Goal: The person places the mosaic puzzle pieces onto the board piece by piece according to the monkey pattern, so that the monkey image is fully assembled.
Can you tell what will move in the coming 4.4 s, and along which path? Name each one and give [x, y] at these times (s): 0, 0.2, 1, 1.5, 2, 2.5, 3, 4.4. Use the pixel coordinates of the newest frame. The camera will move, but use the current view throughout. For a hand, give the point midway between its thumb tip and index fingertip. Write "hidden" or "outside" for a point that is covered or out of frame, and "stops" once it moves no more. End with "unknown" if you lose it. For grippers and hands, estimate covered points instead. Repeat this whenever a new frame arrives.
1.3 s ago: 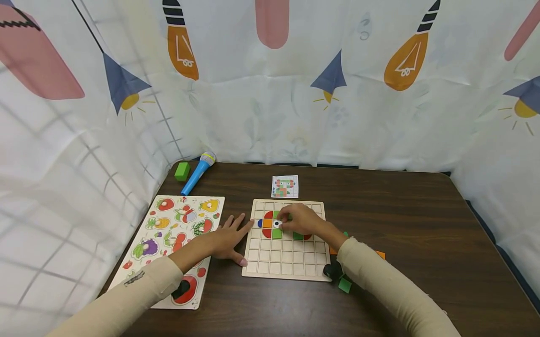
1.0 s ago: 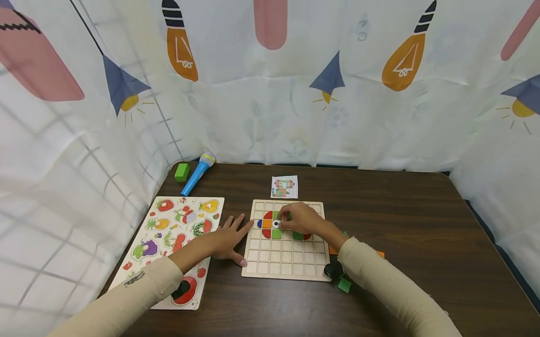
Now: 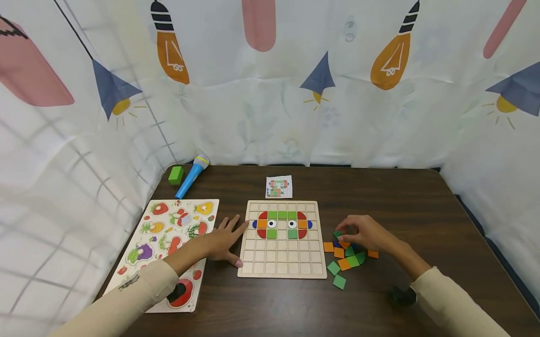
orange square tile: [344, 243] [344, 242] [343, 241] [342, 238] [320, 238] [291, 243] [275, 244] [271, 244]
right hand: [331, 238] [337, 245] [335, 245] [332, 240] [310, 243] [282, 247] [265, 248] [306, 239]

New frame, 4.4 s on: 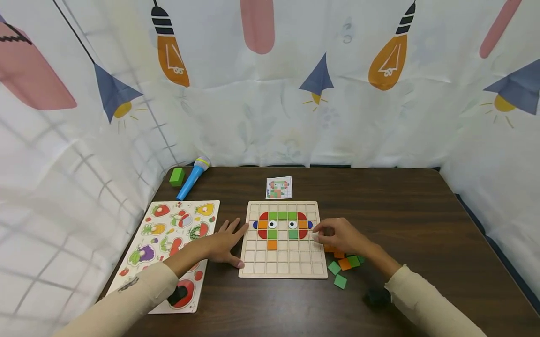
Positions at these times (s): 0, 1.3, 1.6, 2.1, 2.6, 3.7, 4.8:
orange square tile: [329, 249] [330, 246] [332, 246] [326, 241] [304, 243] [283, 245] [282, 245]
right hand: [306, 240] [321, 250] [321, 250] [313, 246] [294, 247] [275, 249] [361, 251]

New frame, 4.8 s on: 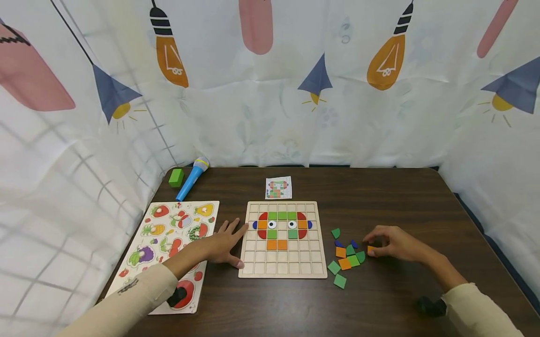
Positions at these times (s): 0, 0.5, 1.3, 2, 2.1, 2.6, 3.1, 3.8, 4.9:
orange square tile: [371, 251] [372, 248] [367, 240] [320, 247] [313, 249] [289, 256] [280, 257] stops
right hand: [360, 250] [363, 252] [355, 243] [308, 255] [302, 256] [281, 261] [274, 262] [275, 261] [328, 254]

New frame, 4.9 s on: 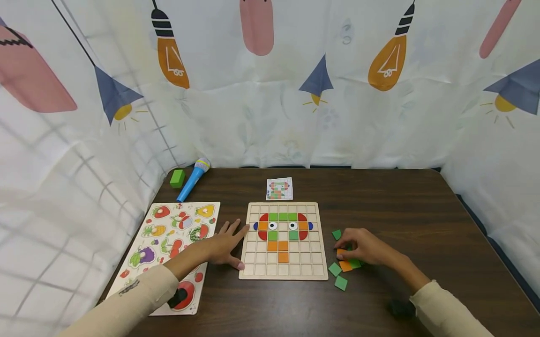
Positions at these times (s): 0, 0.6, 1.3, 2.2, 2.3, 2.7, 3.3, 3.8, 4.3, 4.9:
orange square tile: [341, 255] [342, 253] [335, 250] [289, 268] [287, 269] stops
right hand: [329, 256] [331, 257] [321, 256] [280, 274] [278, 276] [274, 275] [271, 276] [270, 277] [284, 263] [326, 265]

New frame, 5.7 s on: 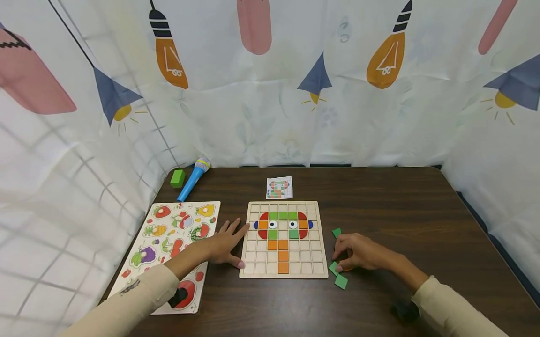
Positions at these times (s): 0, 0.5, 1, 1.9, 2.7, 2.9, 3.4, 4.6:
green square tile: [334, 268] [334, 268] [333, 267] [335, 264] [321, 249] [307, 248] [280, 254] [271, 256]
right hand: [328, 270] [327, 272] [327, 271] [325, 269] [309, 257] [295, 254] [270, 260] [276, 251]

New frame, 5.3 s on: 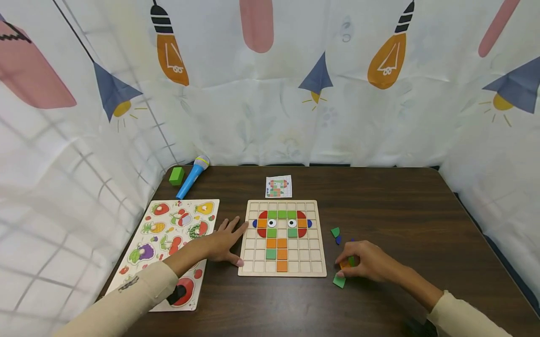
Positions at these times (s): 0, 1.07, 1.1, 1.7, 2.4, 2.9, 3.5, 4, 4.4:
green square tile: [339, 280] [341, 281] [341, 281] [319, 272] [278, 265] [270, 265] stops
right hand: [330, 275] [333, 288] [333, 288] [307, 280] [268, 271] [261, 273] [265, 268] [310, 239] [330, 233]

